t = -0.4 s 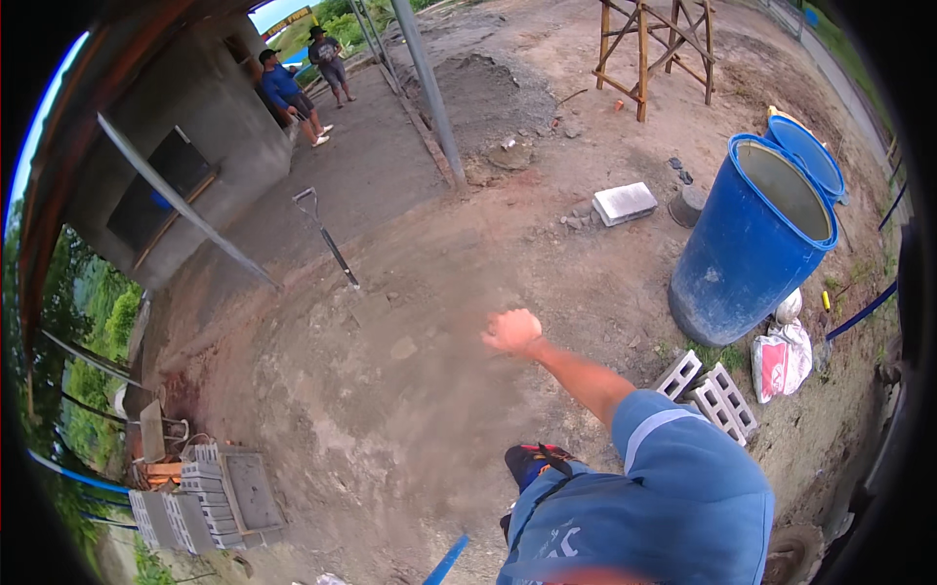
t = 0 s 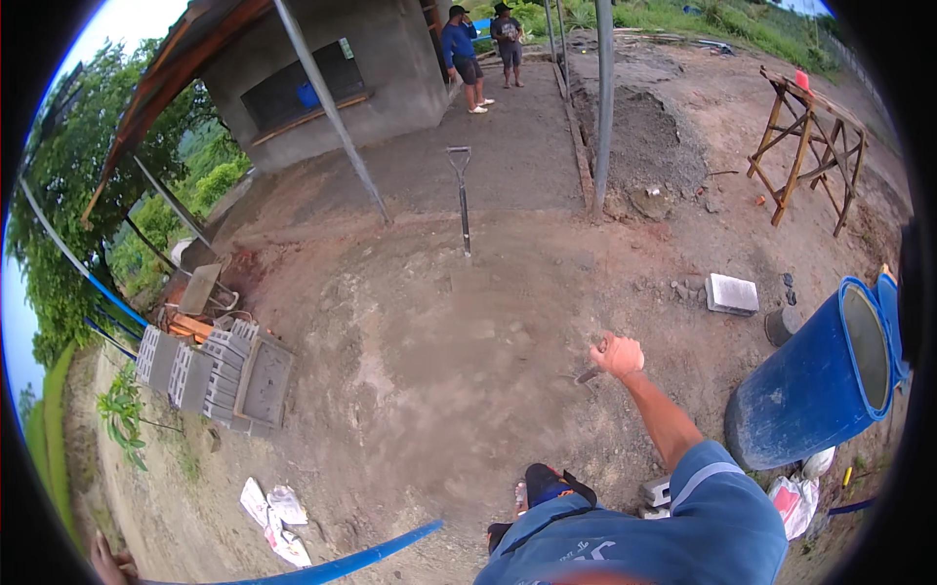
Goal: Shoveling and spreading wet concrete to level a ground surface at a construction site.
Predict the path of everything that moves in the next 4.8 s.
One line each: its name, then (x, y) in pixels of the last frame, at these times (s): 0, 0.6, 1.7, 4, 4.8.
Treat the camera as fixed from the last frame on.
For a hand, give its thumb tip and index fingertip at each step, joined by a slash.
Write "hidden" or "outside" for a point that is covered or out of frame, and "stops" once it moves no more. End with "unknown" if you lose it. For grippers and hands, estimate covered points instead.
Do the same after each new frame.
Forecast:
right hand: (594, 351)/(605, 347) (596, 343)/(606, 342) (600, 340)/(609, 339) (577, 344)/(587, 339) (580, 344)/(592, 340)

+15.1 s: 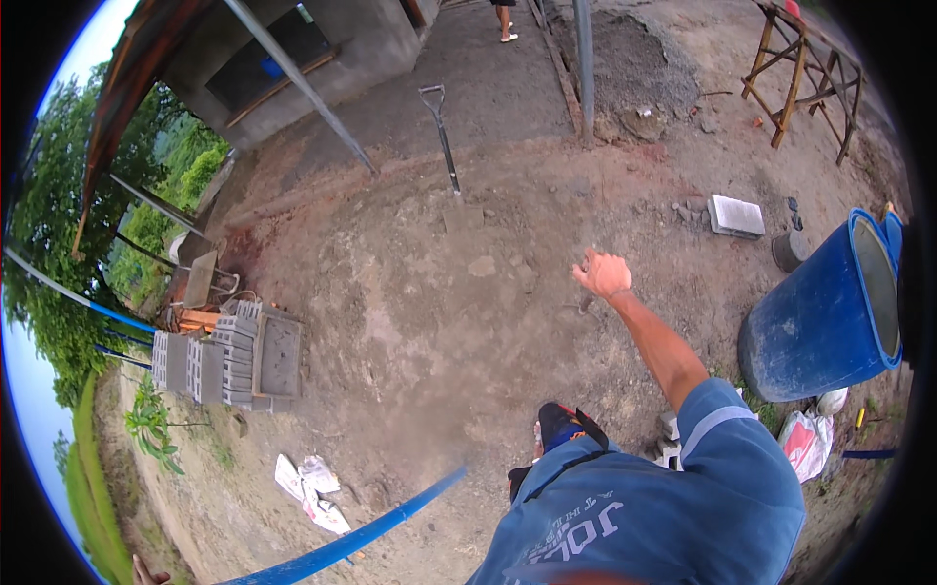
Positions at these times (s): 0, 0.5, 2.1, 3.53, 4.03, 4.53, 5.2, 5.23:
left hand: outside/(154, 578) (158, 584)/(148, 575) (128, 568)/(135, 572) unknown

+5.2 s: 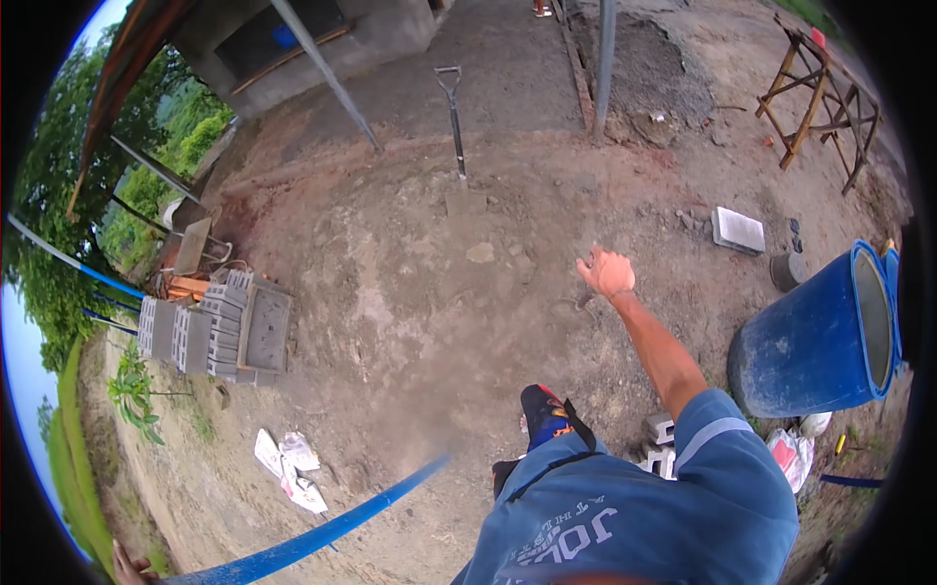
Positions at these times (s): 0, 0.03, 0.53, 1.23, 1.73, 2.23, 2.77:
left hand: (115, 541)/(121, 545) (116, 542)/(122, 546) (124, 545)/(128, 544) (84, 516)/(88, 517) (96, 518)/(100, 520) (104, 527)/(108, 528) (104, 529)/(108, 530)
right hand: (582, 265)/(595, 262) (582, 264)/(595, 262) (581, 260)/(593, 258) (577, 269)/(589, 264) (583, 277)/(592, 275) (580, 273)/(593, 287) (587, 274)/(598, 287)

